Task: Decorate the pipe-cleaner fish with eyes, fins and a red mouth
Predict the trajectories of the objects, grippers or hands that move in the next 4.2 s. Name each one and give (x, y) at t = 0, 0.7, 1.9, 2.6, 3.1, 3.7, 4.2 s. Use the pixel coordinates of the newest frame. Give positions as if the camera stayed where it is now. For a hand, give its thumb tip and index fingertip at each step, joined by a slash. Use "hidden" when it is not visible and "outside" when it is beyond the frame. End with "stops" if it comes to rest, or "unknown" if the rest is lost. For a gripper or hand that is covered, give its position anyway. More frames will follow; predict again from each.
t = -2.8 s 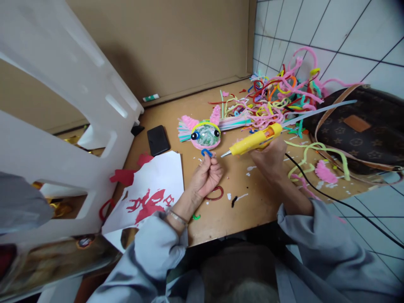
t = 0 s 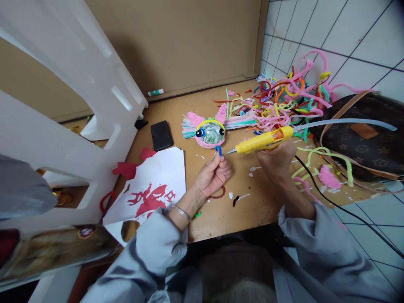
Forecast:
yellow hot glue gun: (264, 141) (260, 154) (254, 163) stops
small blue pipe-cleaner loop: (218, 151) (208, 146) (233, 130) (230, 120) (215, 119) (212, 123) (211, 129)
left hand: (222, 152)/(222, 161) (212, 147)/(215, 158) (227, 146)/(218, 141) (214, 141)/(215, 126) (208, 139)/(208, 124) (205, 132)/(208, 126) (205, 134)/(207, 126)
right hand: (257, 145)/(265, 148) (261, 160)/(270, 155) (237, 128)/(234, 131) (237, 116)/(232, 119) (221, 118)/(219, 119) (219, 119)/(214, 120) (220, 127)/(212, 129)

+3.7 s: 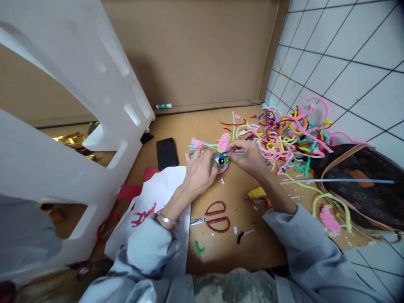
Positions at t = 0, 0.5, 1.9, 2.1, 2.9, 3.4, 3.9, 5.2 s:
right hand: (230, 154)/(226, 154) (229, 159)/(221, 160) (229, 160)/(223, 161) (227, 160)/(222, 161) (228, 161)/(222, 161) (225, 159)/(221, 161) (226, 160)/(219, 161) (231, 165)/(220, 158)

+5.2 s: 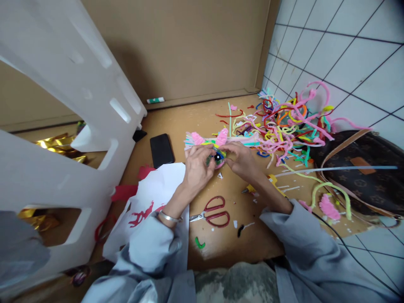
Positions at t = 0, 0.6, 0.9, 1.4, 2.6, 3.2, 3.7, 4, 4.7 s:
right hand: (228, 159)/(217, 153) (225, 157)/(222, 161) (225, 157)/(222, 161) (224, 157)/(221, 160) (225, 168)/(218, 157) (224, 167)/(218, 156) (229, 162)/(224, 153) (232, 163)/(233, 157) (226, 161)/(226, 156)

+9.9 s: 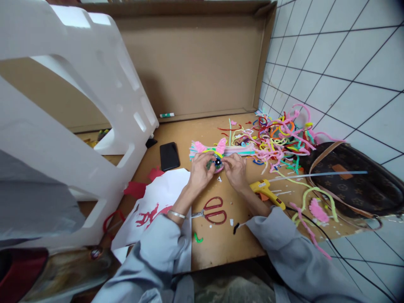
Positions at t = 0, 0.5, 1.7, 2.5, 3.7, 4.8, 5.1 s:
right hand: (225, 162)/(219, 162) (224, 162)/(219, 162) (225, 163)/(221, 162) (224, 162)/(222, 163) (229, 165)/(220, 162) (221, 167)/(219, 148) (218, 166)/(216, 150)

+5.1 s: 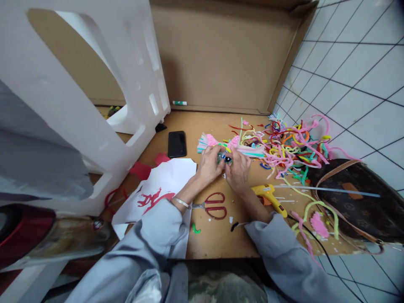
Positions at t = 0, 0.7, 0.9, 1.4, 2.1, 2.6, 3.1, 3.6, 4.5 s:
small blue pipe-cleaner loop: (227, 158) (226, 157) (226, 157) (228, 157) (228, 157) (227, 156) (225, 154) (224, 154) (218, 151)
left hand: (221, 161)/(225, 152) (211, 141)/(209, 141) (189, 128)/(189, 137) (213, 145)/(209, 149) (220, 165)/(226, 148) (220, 165)/(225, 149) (219, 162)/(220, 151) (218, 162)/(218, 152) (216, 162)/(217, 146)
right hand: (226, 162)/(228, 146) (226, 161)/(224, 145) (227, 161)/(225, 146) (229, 161)/(227, 146) (229, 161)/(227, 146) (228, 159)/(229, 145) (231, 158)/(232, 146) (278, 183)/(276, 180) (264, 197)/(270, 193)

